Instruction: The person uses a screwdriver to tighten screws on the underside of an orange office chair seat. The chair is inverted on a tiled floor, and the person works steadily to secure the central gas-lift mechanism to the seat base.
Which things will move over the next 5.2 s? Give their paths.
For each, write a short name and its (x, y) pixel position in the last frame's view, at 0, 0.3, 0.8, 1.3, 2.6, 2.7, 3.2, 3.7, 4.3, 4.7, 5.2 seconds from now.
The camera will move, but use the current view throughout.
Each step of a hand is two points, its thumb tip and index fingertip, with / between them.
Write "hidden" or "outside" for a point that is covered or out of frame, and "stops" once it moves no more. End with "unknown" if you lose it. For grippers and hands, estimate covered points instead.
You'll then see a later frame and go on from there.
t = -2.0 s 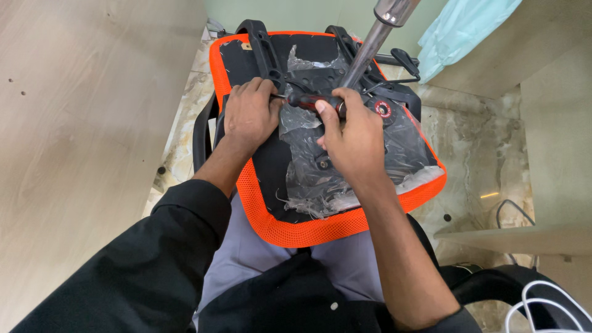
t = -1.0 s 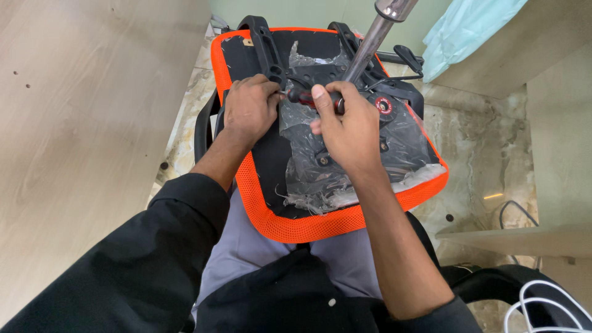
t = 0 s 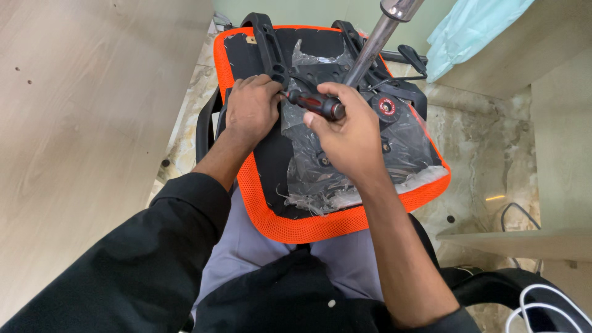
right hand: (307, 114)/(318, 86) (317, 112)/(325, 103) (313, 106)/(323, 100) (312, 109)/(323, 86) (332, 102)/(337, 114) (323, 108)/(336, 95) (319, 118)/(329, 95) (324, 119)/(332, 95) (317, 124)/(324, 92) (315, 115)/(320, 91) (311, 110)/(321, 82)

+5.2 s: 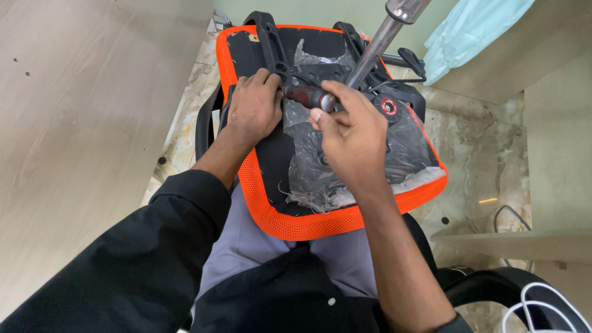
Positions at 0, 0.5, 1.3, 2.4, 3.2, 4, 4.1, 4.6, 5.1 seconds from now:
right hand: (314, 109)/(324, 82) (317, 104)/(331, 95) (318, 115)/(326, 89) (327, 105)/(334, 110) (330, 100)/(331, 105) (318, 113)/(323, 91) (320, 111)/(331, 100) (314, 110)/(330, 102) (311, 112)/(327, 98)

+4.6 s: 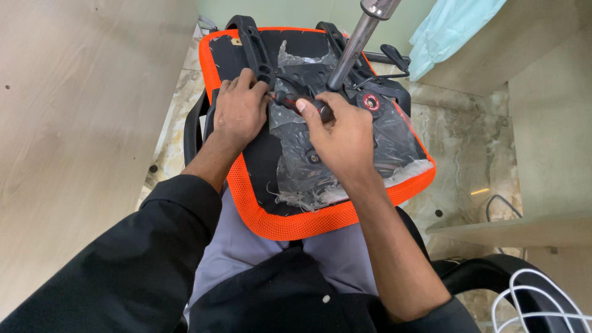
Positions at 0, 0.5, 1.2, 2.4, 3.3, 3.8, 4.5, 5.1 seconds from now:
right hand: (303, 110)/(319, 101) (300, 112)/(315, 98) (296, 110)/(307, 86) (301, 116)/(305, 88) (290, 120)/(293, 97) (290, 123)/(293, 94) (287, 123)/(297, 96) (296, 119)/(306, 101)

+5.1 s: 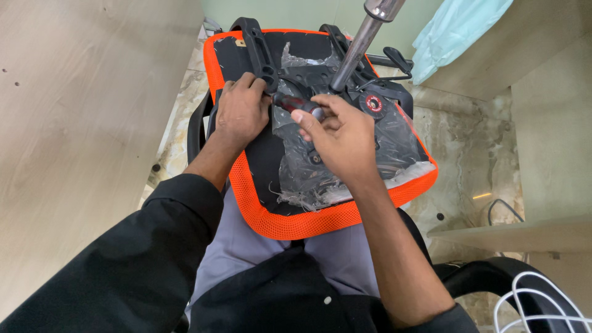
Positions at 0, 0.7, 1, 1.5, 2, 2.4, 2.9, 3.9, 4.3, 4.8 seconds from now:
right hand: (298, 119)/(308, 102) (302, 135)/(311, 102) (305, 115)/(308, 106) (304, 116)/(312, 118) (303, 116)/(315, 92) (308, 115)/(319, 102) (304, 118)/(319, 93) (300, 114)/(311, 90) (297, 118)/(304, 93) (294, 107)/(308, 93)

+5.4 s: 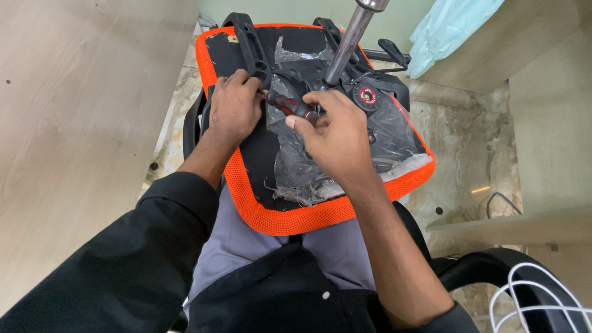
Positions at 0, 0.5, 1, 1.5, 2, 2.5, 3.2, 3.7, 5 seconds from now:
right hand: (290, 121)/(305, 102) (294, 129)/(304, 100) (292, 132)/(297, 102) (284, 123)/(302, 99) (294, 118)/(303, 93) (301, 112)/(313, 93) (297, 115)/(302, 91) (297, 110)/(309, 95) (301, 103)/(312, 95)

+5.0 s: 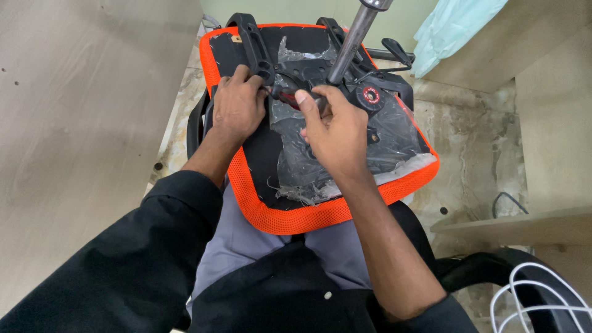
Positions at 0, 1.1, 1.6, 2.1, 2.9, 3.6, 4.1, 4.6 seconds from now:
right hand: (303, 103)/(313, 95) (298, 110)/(301, 85) (294, 116)/(300, 94) (297, 118)/(303, 90) (297, 118)/(304, 89) (301, 108)/(311, 98) (292, 112)/(302, 95) (294, 127)/(304, 96)

